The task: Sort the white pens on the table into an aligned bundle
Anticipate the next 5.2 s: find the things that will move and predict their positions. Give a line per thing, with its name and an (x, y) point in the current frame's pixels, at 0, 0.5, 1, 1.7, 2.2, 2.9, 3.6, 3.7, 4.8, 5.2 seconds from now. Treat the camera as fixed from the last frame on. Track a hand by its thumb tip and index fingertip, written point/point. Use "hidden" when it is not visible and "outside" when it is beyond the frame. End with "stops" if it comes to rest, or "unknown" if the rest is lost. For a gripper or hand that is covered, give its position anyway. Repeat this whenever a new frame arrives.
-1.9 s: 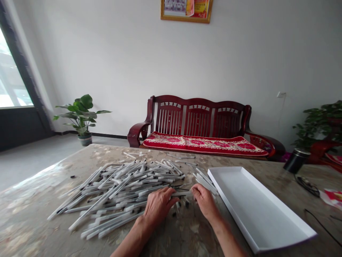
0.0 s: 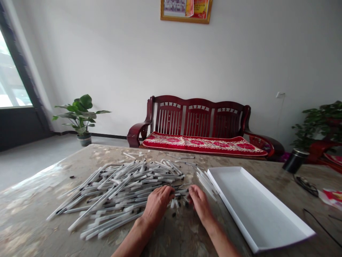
white pen: (181, 191) (180, 192) (180, 192) (180, 192) (180, 191) (171, 184) (181, 194) (182, 192) (201, 183) hidden
left hand: (172, 195)/(173, 195) (172, 195)/(174, 195) (172, 195)/(173, 195) (172, 195)/(173, 195) (169, 194)/(171, 193) (165, 187)/(166, 188) (175, 196)/(173, 196) (174, 194)/(171, 196) (155, 190)/(155, 189) (163, 190)/(164, 190)
right hand: (189, 188)/(187, 193) (188, 190)/(187, 193) (188, 189)/(186, 190) (186, 189)/(186, 194) (187, 190)/(184, 188) (204, 185)/(201, 188) (190, 186)/(190, 199) (192, 186)/(192, 196) (207, 191)/(203, 184) (208, 190)/(204, 182)

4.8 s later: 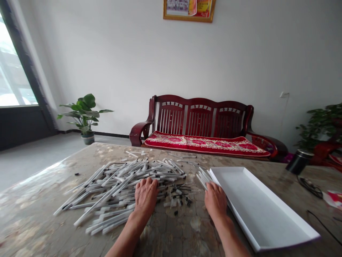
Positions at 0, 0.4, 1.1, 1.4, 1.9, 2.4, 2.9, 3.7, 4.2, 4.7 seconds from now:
white pen: hidden hidden (178, 190) (179, 190) (173, 185) (180, 194) (206, 181) hidden hidden hidden
left hand: (157, 189)/(157, 188) (166, 188)/(166, 188) (171, 193)/(174, 191) (172, 193)/(175, 192) (168, 188)/(171, 186) (177, 197)/(179, 195) (155, 182)/(159, 177) (165, 183)/(165, 181) (161, 178)/(159, 178) (166, 181)/(165, 181)
right hand: (209, 191)/(204, 184) (209, 190)/(205, 181) (210, 183)/(202, 176) (201, 185)/(195, 182) (204, 184)/(201, 190) (186, 191)/(183, 191) (213, 183)/(211, 182) (188, 191)/(183, 187) (186, 190)/(183, 201) (190, 189)/(190, 198)

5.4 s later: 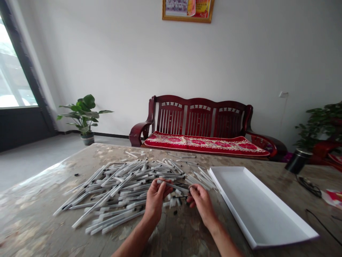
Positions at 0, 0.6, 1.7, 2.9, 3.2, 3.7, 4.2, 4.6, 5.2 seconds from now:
white pen: (173, 186) (173, 186) (173, 186) (172, 186) (151, 178) (173, 189) (199, 182) hidden hidden
left hand: (166, 182)/(163, 182) (167, 182)/(164, 183) (166, 182)/(162, 183) (165, 181)/(162, 182) (150, 174)/(148, 176) (168, 183)/(166, 185) (171, 188)/(171, 181) (159, 187)/(161, 184) (156, 191)/(156, 189)
right hand: (190, 187)/(189, 190) (188, 188)/(188, 198) (187, 188)/(187, 196) (188, 188)/(190, 196) (197, 185)/(198, 192) (187, 190)/(184, 200) (206, 187)/(205, 188) (202, 190)/(201, 182) (210, 188)/(208, 183)

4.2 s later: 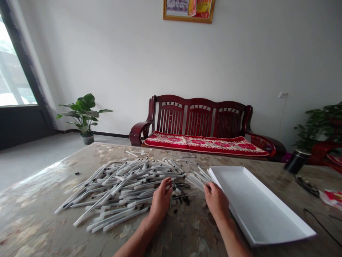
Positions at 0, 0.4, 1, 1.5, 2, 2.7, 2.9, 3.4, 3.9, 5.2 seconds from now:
white pen: hidden hidden hidden hidden (180, 190) (180, 191) (180, 193) (181, 193) (180, 192) (173, 187)
left hand: (172, 187)/(171, 180) (159, 186)/(162, 183) (156, 190)/(157, 188) (172, 192)/(174, 192) (174, 193)/(177, 192) (173, 193)/(176, 192) (174, 194)/(177, 193) (175, 194)/(177, 193) (174, 194)/(176, 193) (170, 183)/(169, 183)
right hand: (206, 186)/(205, 187) (202, 189)/(201, 181) (210, 187)/(208, 183) (208, 191)/(204, 184) (196, 185)/(192, 188) (187, 189)/(187, 191) (188, 188)/(188, 197) (187, 188)/(188, 196) (187, 188)/(187, 195) (184, 190)/(180, 193)

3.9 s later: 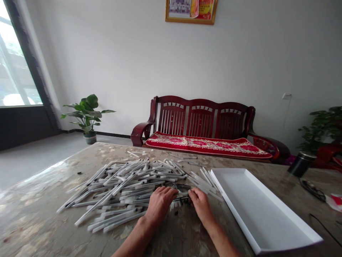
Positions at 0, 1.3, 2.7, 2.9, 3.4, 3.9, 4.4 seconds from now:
white pen: (181, 193) (174, 188) (190, 186) (202, 182) (206, 184) hidden hidden
left hand: (175, 195)/(177, 195) (171, 184)/(170, 185) (168, 182)/(166, 185) (164, 179)/(161, 183) (168, 187)/(167, 185) (158, 190)/(157, 188) (159, 193)/(159, 192)
right hand: (188, 190)/(188, 197) (185, 192)/(181, 194) (202, 187)/(200, 188) (210, 184)/(210, 184) (212, 184)/(215, 182) (203, 190)/(203, 183) (210, 188)/(206, 184)

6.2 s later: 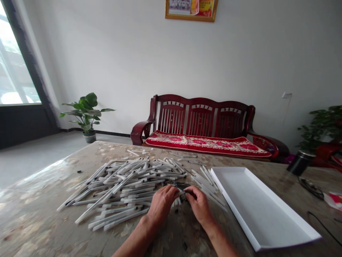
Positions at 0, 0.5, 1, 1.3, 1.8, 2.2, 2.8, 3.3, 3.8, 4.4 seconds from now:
white pen: (181, 191) (181, 191) (181, 191) (182, 191) (181, 192) (170, 182) (181, 194) (207, 180) hidden hidden
left hand: (177, 194)/(178, 195) (177, 194)/(178, 194) (177, 194)/(178, 195) (175, 192)/(177, 193) (178, 194)/(179, 194) (168, 185)/(170, 183) (178, 196)/(181, 194) (156, 183)/(157, 181) (165, 186)/(166, 186) (177, 194)/(177, 195)
right hand: (185, 192)/(184, 193) (186, 190)/(184, 191) (186, 190)/(184, 193) (188, 190)/(186, 189) (187, 190)/(185, 192) (205, 183)/(203, 186) (185, 194)/(180, 192) (211, 183)/(209, 182) (200, 186)/(197, 184) (189, 188)/(190, 200)

